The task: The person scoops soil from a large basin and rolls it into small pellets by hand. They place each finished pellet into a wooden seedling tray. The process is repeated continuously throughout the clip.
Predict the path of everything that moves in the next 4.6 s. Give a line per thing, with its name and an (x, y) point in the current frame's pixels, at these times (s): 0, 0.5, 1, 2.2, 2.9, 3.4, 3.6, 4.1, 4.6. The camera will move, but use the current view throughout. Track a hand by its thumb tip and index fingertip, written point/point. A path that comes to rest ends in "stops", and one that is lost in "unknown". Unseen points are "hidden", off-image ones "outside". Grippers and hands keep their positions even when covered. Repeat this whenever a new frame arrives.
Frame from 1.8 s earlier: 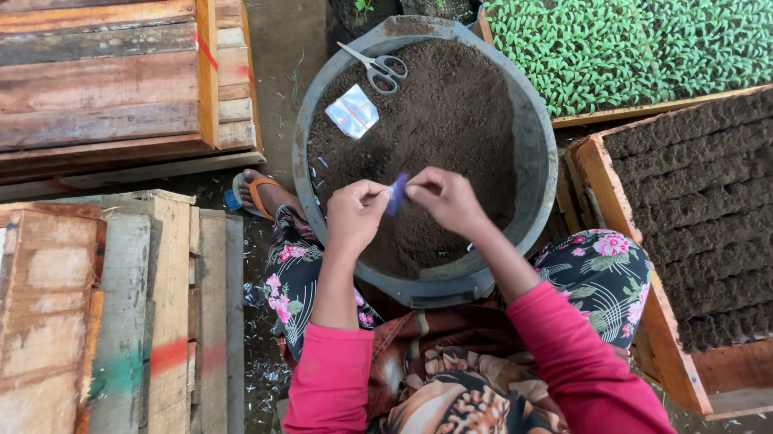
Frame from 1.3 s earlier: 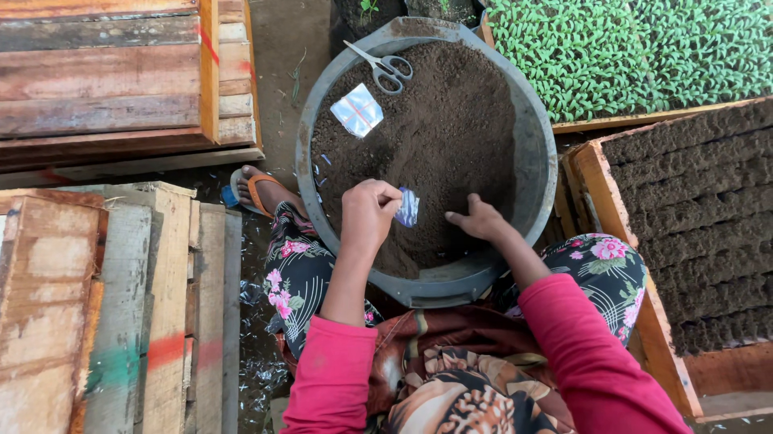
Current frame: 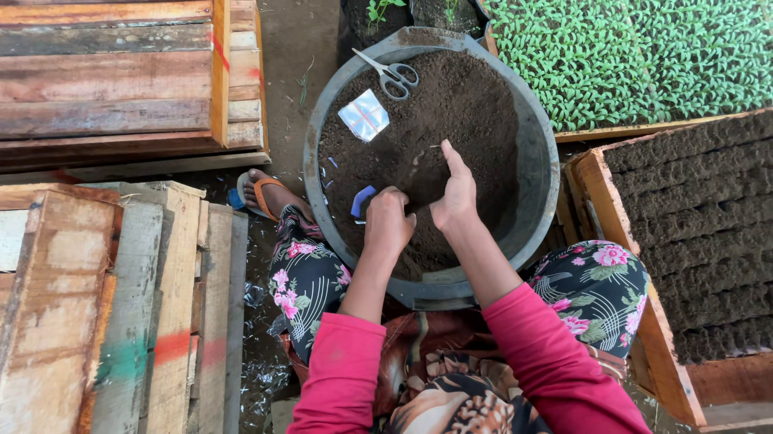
small purple plastic seedling bag: (410, 203) (415, 201) (421, 211) outside outside hidden hidden hidden hidden
small purple plastic seedling bag: hidden hidden hidden hidden hidden (372, 188) (368, 193) (378, 180) (409, 189)
left hand: (411, 216)/(406, 202) (407, 213)/(408, 196) (409, 221)/(411, 189) (379, 194)/(384, 177) (368, 189)/(371, 171) (370, 191)/(366, 179) (363, 197)/(363, 199) (379, 178)/(365, 193) (405, 191)/(403, 192)
right hand: (442, 144)/(429, 147) (423, 202)/(419, 199) (439, 206)/(432, 205) outside outside (626, 174)/(624, 159) (523, 171)/(513, 157) (415, 196)/(411, 178) (425, 198)/(424, 193)

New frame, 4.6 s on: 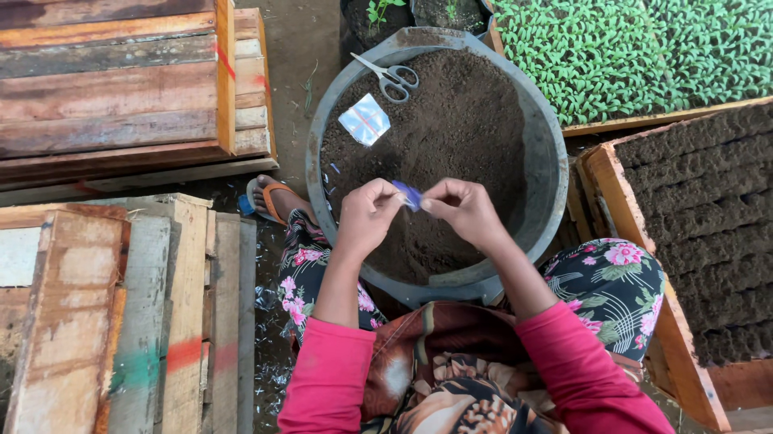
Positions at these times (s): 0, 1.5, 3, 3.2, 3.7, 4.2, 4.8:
small purple plastic seedling bag: (407, 195) hidden (438, 214) (453, 215) (677, 226) outside outside
small purple plastic seedling bag: hidden (461, 258) (461, 258) (461, 258) (472, 258) (476, 250) (468, 201)
left hand: (403, 197)/(401, 198) (419, 213)/(414, 201) (446, 228)/(446, 196) (455, 233)/(449, 174) (466, 253)/(443, 242) (463, 251)/(460, 248) (460, 213)/(458, 212)
right hand: (424, 204)/(423, 199) (449, 136)/(432, 143) (457, 226)/(454, 192) (454, 227)/(454, 197) (670, 238)/(690, 219) outside outside

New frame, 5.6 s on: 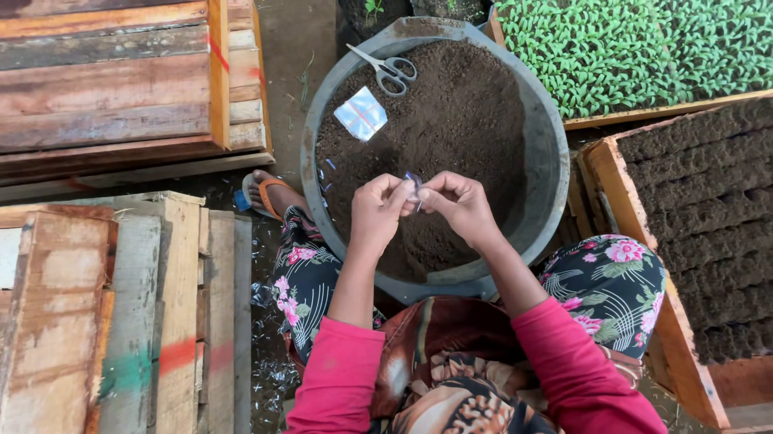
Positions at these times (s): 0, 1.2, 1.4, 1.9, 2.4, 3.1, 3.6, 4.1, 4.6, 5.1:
small purple plastic seedling bag: (412, 190) (412, 209) (417, 214) (415, 210) (413, 205) (442, 210) (632, 218) outside outside hidden
left hand: (411, 184)/(412, 193) (415, 212)/(405, 200) (415, 214)/(408, 200) (412, 215)/(407, 200) (408, 209)/(408, 194) (449, 233)/(447, 179) (445, 215)/(449, 188) (371, 201)/(360, 178) (348, 201)/(350, 208) (350, 184)/(351, 190)
right hand: (418, 194)/(419, 192) (444, 141)/(428, 142) (440, 140)/(429, 139) (432, 155)/(415, 163) (426, 211)/(418, 210) (454, 228)/(454, 184) (631, 232)/(649, 208) outside outside (536, 170)/(542, 154)

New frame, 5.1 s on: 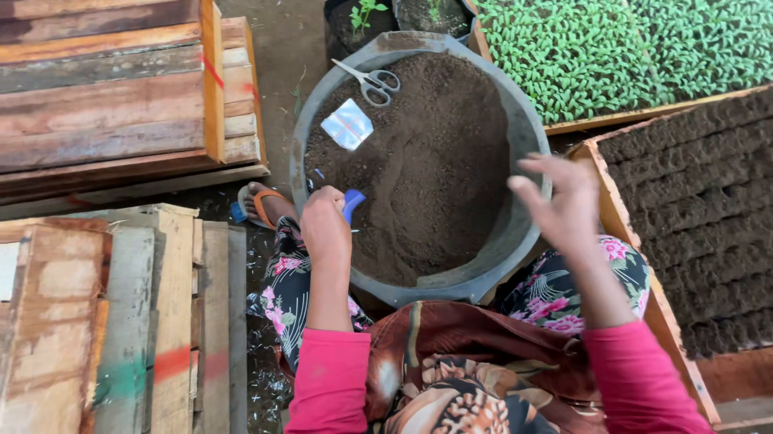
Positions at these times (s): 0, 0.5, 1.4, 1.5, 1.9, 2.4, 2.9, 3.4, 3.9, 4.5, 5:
small purple plastic seedling bag: (351, 203) (377, 191) (378, 208) (376, 207) (371, 204) (371, 205) (380, 208) (389, 211) (395, 218) (418, 222) (623, 217)
left hand: (337, 198)/(338, 204) (383, 195)/(374, 203) (374, 213)/(378, 204) (372, 212)/(374, 197) (366, 205)/(366, 193) (373, 213)/(366, 202) (390, 224)/(385, 209) (390, 222)/(389, 209) (387, 222)/(390, 202) (426, 244)/(423, 199) (409, 225)/(422, 200)
right hand: (513, 180)/(518, 164) (377, 213)/(382, 192) (370, 272)/(371, 259) (388, 264)/(379, 253) (389, 237)/(422, 212) (416, 170)/(414, 170) (413, 153)/(400, 156) (396, 190)/(385, 189) (409, 219)/(401, 213) (428, 243)/(424, 197) (616, 228)/(635, 204)

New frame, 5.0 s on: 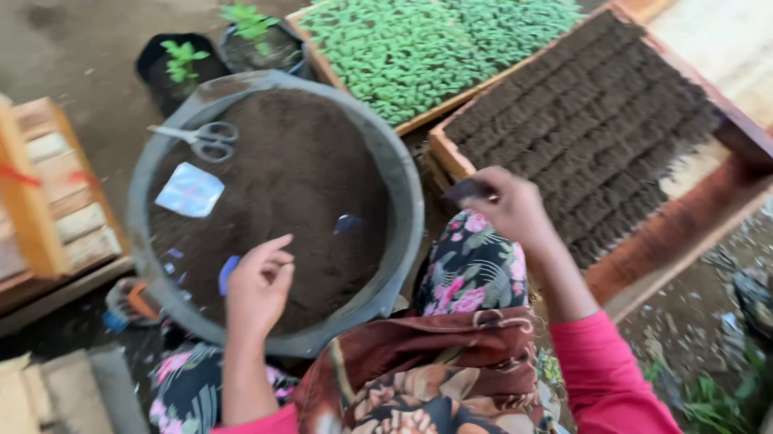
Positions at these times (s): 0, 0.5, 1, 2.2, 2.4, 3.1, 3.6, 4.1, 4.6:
small purple plastic seedling bag: (466, 192) (675, 184) (633, 158) hidden hidden hidden hidden hidden hidden
small purple plastic seedling bag: (348, 223) (348, 223) (348, 223) (314, 234) (308, 235) (301, 237) (282, 246) hidden hidden
left hand: (288, 269)/(290, 239) (271, 269)/(276, 247) (259, 263)/(264, 243) (294, 244)/(296, 239) (288, 245)/(290, 244) (285, 245)/(278, 243) (266, 249)/(264, 239) (284, 260)/(274, 247) (284, 257)/(274, 245)
right hand: (465, 203)/(470, 178) (672, 189)/(681, 179) (635, 162)/(637, 141) (318, 228)/(317, 226) (325, 215)/(326, 213) (323, 223)/(335, 209) (305, 205)/(313, 210) (287, 187)/(275, 193) (273, 193)/(258, 203)

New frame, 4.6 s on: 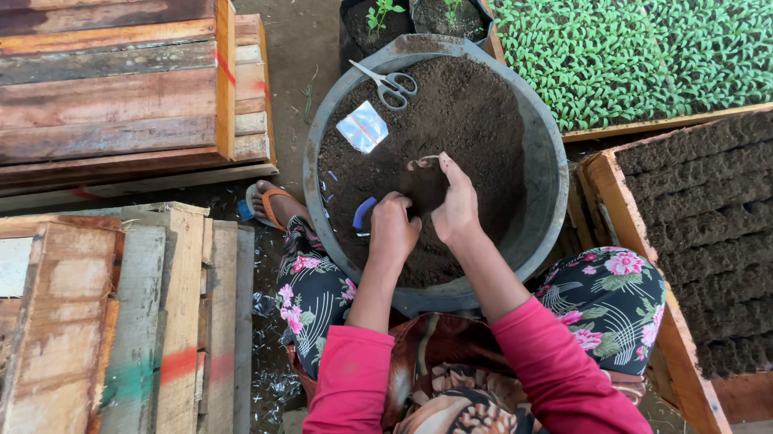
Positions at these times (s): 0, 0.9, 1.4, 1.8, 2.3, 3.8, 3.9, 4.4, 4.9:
small purple plastic seedling bag: hidden (426, 221) (422, 215) (425, 216) (433, 221) outside outside outside hidden
left hand: (415, 219)/(409, 205) (436, 239)/(432, 211) (434, 224)/(438, 201) (426, 226)/(430, 207) (441, 232)/(441, 195) (367, 215)/(369, 205) (368, 215)/(370, 205) (370, 213)/(373, 203) (377, 209)/(358, 211)
right hand: (439, 158)/(422, 162) (446, 221)/(443, 219) (435, 249)/(427, 233) (447, 219)/(432, 204) (441, 231)/(429, 205) outside outside outside outside

